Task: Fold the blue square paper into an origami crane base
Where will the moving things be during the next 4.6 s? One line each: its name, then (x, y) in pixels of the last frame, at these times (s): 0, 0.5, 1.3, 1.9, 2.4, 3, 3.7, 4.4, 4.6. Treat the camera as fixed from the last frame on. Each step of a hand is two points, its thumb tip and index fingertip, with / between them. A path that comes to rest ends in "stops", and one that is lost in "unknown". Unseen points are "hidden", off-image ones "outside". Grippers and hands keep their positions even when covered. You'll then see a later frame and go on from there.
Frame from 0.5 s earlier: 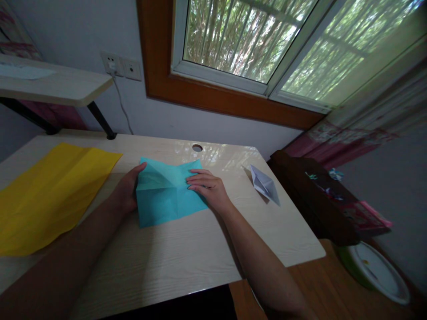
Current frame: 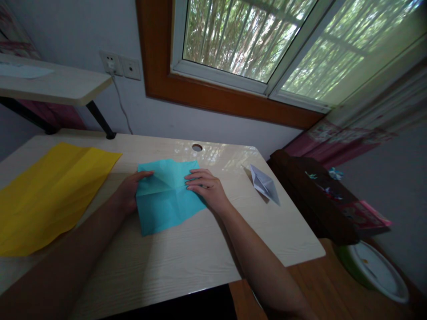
blue square paper: (169, 194) (174, 190) (180, 188) (177, 191) (177, 193) (178, 193) (177, 191) (178, 191) (180, 189)
right hand: (188, 187)/(185, 186) (194, 180)/(192, 179) (193, 179)/(191, 179) (188, 186)/(185, 183) (186, 188)/(184, 185) (185, 187)/(186, 186) (183, 186)/(184, 187) stops

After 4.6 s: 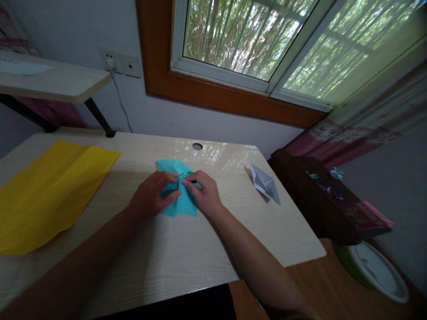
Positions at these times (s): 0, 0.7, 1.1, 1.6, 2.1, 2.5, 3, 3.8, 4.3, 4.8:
blue square paper: (180, 188) (176, 187) (178, 183) (181, 186) (183, 181) (181, 185) (173, 178) (173, 178) (177, 181) (181, 187)
left hand: (178, 192)/(177, 185) (173, 186)/(173, 187) (168, 187)/(169, 188) (168, 188)/(168, 190) (165, 183)/(165, 183) (163, 182)/(164, 181) (163, 182)/(165, 181) (172, 187)/(175, 187) (174, 189)/(173, 182) (174, 188)/(175, 178)
right hand: (184, 182)/(184, 184) (181, 185)/(180, 185) (198, 174)/(195, 169) (196, 181)/(195, 164) (197, 178)/(197, 166) (198, 177)/(199, 163) (191, 180)/(196, 167) (181, 191)/(178, 183) (185, 188)/(182, 187) (190, 186)/(188, 185)

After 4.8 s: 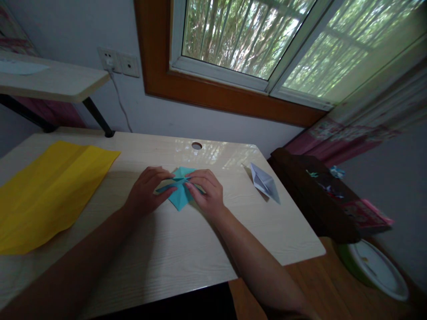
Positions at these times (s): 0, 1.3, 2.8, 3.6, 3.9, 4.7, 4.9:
right hand: (189, 185)/(187, 185) (185, 185)/(190, 172) (190, 177)/(196, 175) (187, 180)/(191, 173) (187, 181)/(191, 174) (188, 179)/(194, 182) (188, 179)/(195, 182)

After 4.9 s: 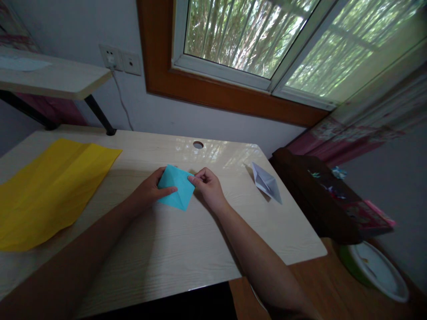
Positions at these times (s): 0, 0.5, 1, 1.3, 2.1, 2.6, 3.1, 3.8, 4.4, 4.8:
blue square paper: (177, 187) (177, 186) (173, 177) (176, 192) (175, 193) (179, 197) (184, 196) (185, 191) (180, 201) (179, 201)
left hand: (177, 188)/(174, 171) (177, 187)/(173, 172) (164, 172)/(161, 163) (169, 178)/(170, 172) (166, 174)/(167, 172) (170, 180)/(170, 180) (171, 182)/(176, 178) (170, 180)/(171, 177) (175, 185)/(172, 190) (173, 184)/(169, 189)
right hand: (190, 177)/(197, 181) (191, 176)/(195, 180) (187, 183)/(192, 170) (186, 183)/(185, 172) (185, 183)/(182, 176) (187, 181)/(182, 178) (189, 178)/(187, 174) (193, 173)/(194, 171) (185, 179)/(186, 176) (186, 178)/(184, 174)

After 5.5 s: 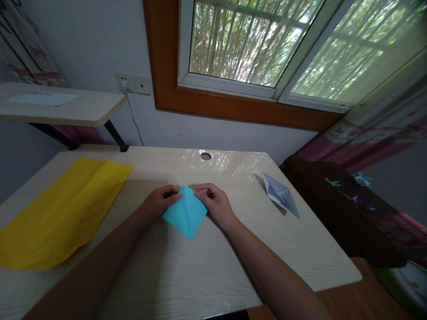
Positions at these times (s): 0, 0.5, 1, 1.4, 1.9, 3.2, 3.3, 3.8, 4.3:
blue square paper: (186, 212) (183, 216) (183, 208) (187, 204) (187, 200) (183, 194) (184, 196) stops
left hand: (182, 195)/(180, 198) (184, 199)/(177, 203) (179, 190)/(173, 198) (180, 191)/(180, 194) (183, 195)/(182, 190) (180, 191)/(180, 187) (181, 191)/(181, 188) (180, 189)/(181, 191) (170, 182)/(171, 188)
right hand: (196, 194)/(196, 190) (192, 198)/(191, 190) (198, 192)/(197, 186) (204, 187)/(202, 184) (203, 187)/(202, 186) (192, 197)/(191, 197) (190, 201)/(188, 199) (188, 203)/(186, 202) (190, 204)/(192, 211)

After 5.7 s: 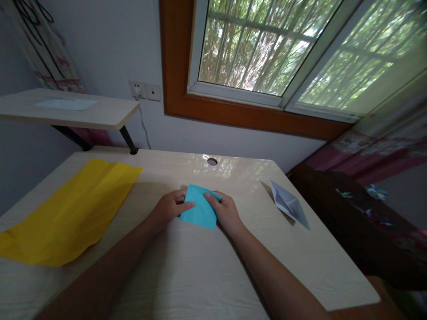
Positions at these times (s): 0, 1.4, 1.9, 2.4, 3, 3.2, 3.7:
blue square paper: (200, 207) (195, 192) (194, 185) (199, 187) stops
left hand: (195, 203)/(194, 201) (180, 186)/(179, 181) (193, 200)/(193, 199) (189, 197)/(187, 200) (189, 199)/(186, 180) (189, 199)/(185, 179) (188, 198)/(188, 190)
right hand: (206, 195)/(205, 203) (215, 189)/(211, 196) (213, 189)/(211, 192) (210, 194)/(209, 194) (211, 192)/(212, 197) (210, 193)/(211, 198) (209, 196)/(209, 198)

